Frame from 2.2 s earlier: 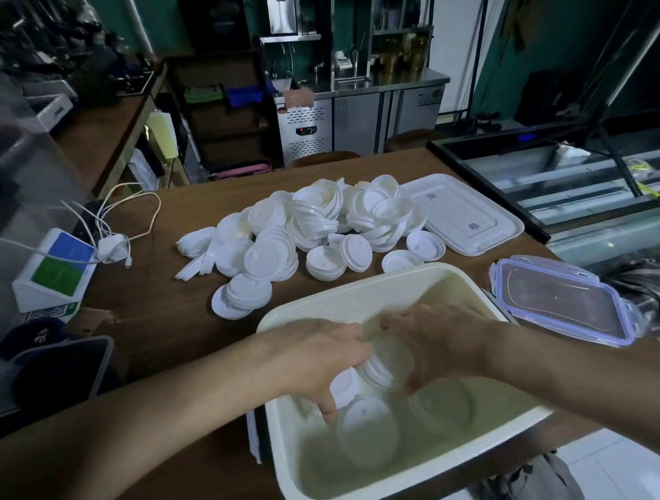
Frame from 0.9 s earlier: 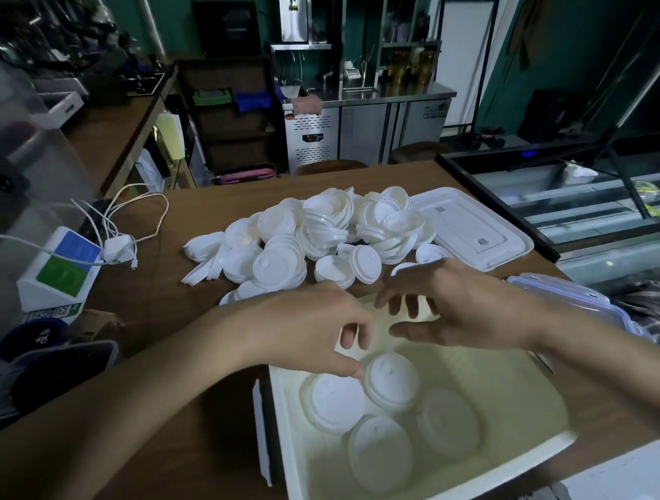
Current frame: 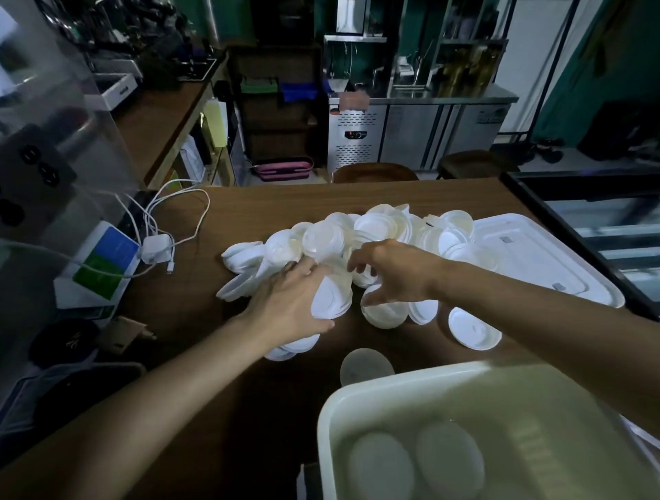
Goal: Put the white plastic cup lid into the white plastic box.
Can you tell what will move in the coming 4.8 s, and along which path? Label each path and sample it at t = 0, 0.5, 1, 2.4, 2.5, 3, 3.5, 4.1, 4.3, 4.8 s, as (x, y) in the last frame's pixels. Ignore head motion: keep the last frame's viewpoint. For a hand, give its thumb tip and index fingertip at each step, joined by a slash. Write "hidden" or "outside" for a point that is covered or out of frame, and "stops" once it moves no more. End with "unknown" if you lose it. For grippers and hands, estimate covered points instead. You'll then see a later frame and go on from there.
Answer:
stack of white cup lids: (327, 295) (315, 297) (320, 293) (394, 312) (415, 340) outside outside outside outside outside
stack of white cup lids: hidden (337, 286) (343, 283) (456, 310) (477, 334) (503, 474) outside outside outside outside
left hand: (334, 319)/(331, 265) (324, 316)/(317, 269) (331, 313)/(322, 270) (421, 384)/(438, 293) (438, 425)/(478, 330) outside outside outside outside outside/(475, 480)
right hand: (362, 302)/(348, 266) (343, 309)/(319, 258) (338, 313)/(327, 264) (464, 363)/(451, 291) (490, 400)/(467, 314) outside/(491, 456) outside/(499, 473) outside/(488, 483) outside/(494, 490) outside/(502, 447)

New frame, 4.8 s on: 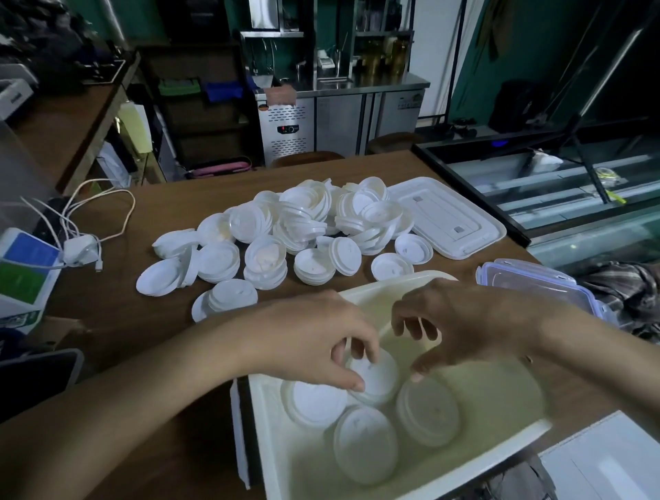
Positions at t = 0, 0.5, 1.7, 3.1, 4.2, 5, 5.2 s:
stack of white cup lids: (313, 266) (313, 266) (304, 261) (345, 386) (318, 402) (319, 406) (319, 408)
stack of white cup lids: (345, 256) (345, 256) (347, 240) (389, 350) (372, 375) stops
left hand: (368, 382)/(376, 361) (297, 267)/(308, 247) (310, 280)/(308, 235) (333, 418)/(328, 370) (316, 412)/(339, 373) (316, 410)/(331, 377) (322, 420)/(336, 380)
right hand: (406, 378)/(399, 337) (345, 269)/(343, 250) (344, 261)/(336, 219) (393, 384)/(373, 325) (385, 390)/(353, 346) (376, 387)/(348, 335) (375, 388)/(351, 337)

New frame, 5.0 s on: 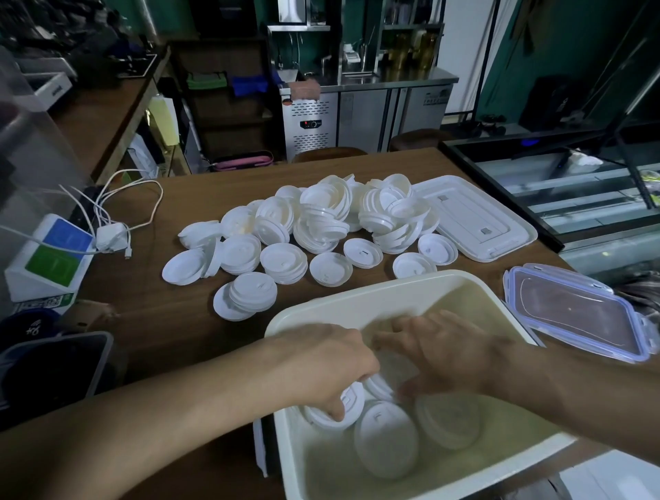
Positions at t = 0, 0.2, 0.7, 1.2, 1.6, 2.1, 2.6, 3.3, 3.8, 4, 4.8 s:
stack of white cup lids: (253, 292) (253, 292) (253, 292) (253, 292) (253, 292) (256, 285) (256, 271) (315, 251) (379, 338) (387, 414) (386, 439)
stack of white cup lids: (283, 260) (283, 260) (283, 260) (283, 260) (283, 260) (279, 258) (284, 258) (351, 248) (439, 332) (436, 368) (443, 408)
left hand: (333, 407)/(349, 375) (339, 417)/(354, 378) (319, 388)/(333, 375) (358, 368)/(376, 326) (267, 278)/(269, 260) (267, 305)/(244, 290) (269, 291)/(264, 257) (333, 284)/(329, 225) (385, 394)/(403, 311) (379, 461)/(406, 390) (374, 452)/(390, 402)
right hand: (394, 388)/(368, 333) (394, 389)/(370, 336) (393, 392)/(367, 338) (379, 332)/(371, 296) (321, 273)/(314, 254) (292, 276)/(283, 257) (283, 286)/(266, 260) (345, 280)/(320, 237) (455, 366)/(428, 302) (455, 404)/(419, 325) (468, 426)/(444, 368)

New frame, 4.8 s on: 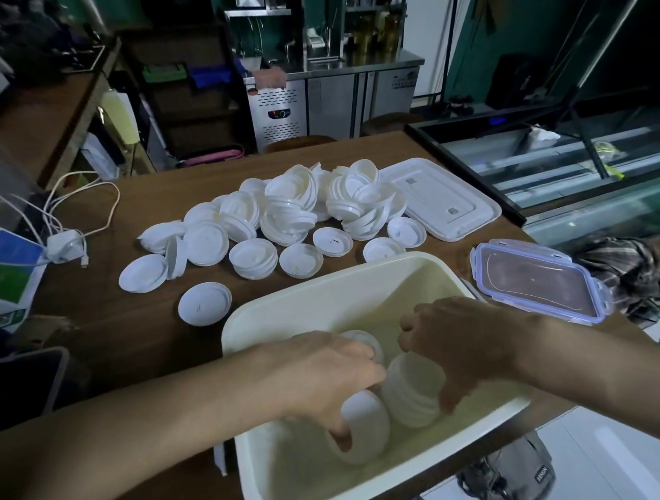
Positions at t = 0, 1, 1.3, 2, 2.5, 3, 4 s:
left hand: (348, 437)/(363, 387) (347, 421)/(372, 392) (339, 438)/(361, 405) (352, 377)/(369, 343) (267, 254)/(276, 233) (266, 263)/(252, 234) (266, 290)/(250, 264)
right hand: (438, 401)/(414, 348) (418, 419)/(392, 366) (418, 420)/(386, 364) (385, 365)/(370, 316) (326, 251)/(320, 232) (311, 264)/(300, 244) (315, 287)/(292, 251)

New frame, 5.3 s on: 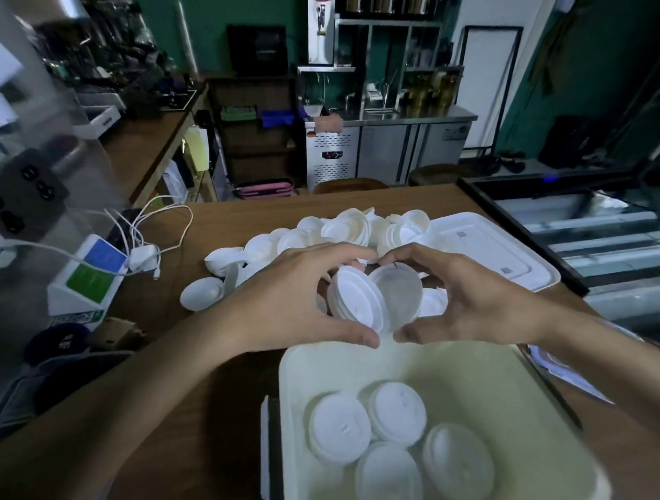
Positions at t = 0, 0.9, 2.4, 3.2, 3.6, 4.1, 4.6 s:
stack of white cup lids: (357, 300) (349, 435) (346, 433) (343, 419) stops
white cup lid: (396, 295) (423, 392) (399, 415) (405, 406) stops
white cup lid: (256, 331) (256, 331) (256, 331) (256, 331) (256, 331) (263, 326) (270, 294)
white cup lid: hidden (305, 309) (305, 309) (305, 309) (305, 309) (304, 306) (311, 274)
left hand: (381, 348)/(383, 251) (340, 443)/(372, 380) (334, 434)/(356, 401) (345, 374)/(346, 342) (278, 311)/(278, 283) (273, 352)/(271, 303) (280, 324)/(280, 281)
right hand: (399, 335)/(382, 269) (424, 434)/(396, 355) (404, 433)/(387, 383) (377, 366)/(370, 331) (342, 299)/(335, 278) (320, 327)/(304, 290) (326, 300)/(303, 256)

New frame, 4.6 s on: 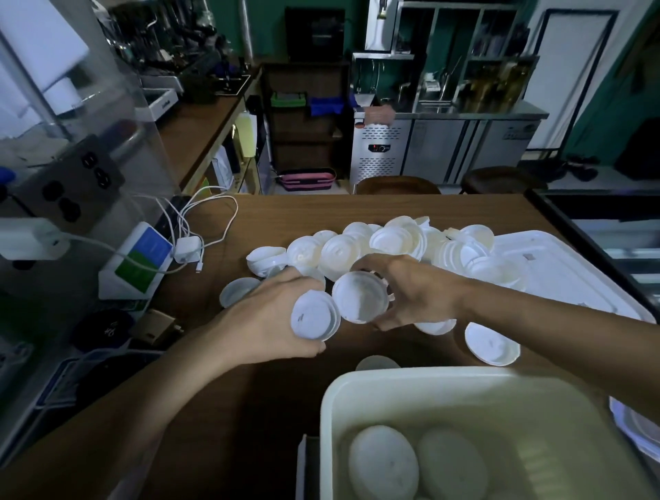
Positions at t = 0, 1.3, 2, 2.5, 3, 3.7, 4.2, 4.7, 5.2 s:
white cup lid: (315, 315) outside outside outside outside outside hidden hidden hidden
white cup lid: (361, 296) outside outside outside outside outside stops
stack of white cup lids: (390, 273) (390, 273) (390, 273) (390, 273) (390, 273) (390, 273) (395, 274) (384, 281) (395, 317)
left hand: (323, 350)/(326, 300) outside outside outside outside (441, 376)/(433, 352) (387, 282)/(382, 261) (393, 303)/(383, 260) (391, 339)/(399, 291)
right hand: (374, 326)/(352, 273) outside/(513, 474) outside/(498, 491) outside/(499, 499) outside/(495, 496) (470, 359)/(468, 321) (404, 295)/(416, 271) (396, 306)/(396, 288) (416, 303)/(419, 291)

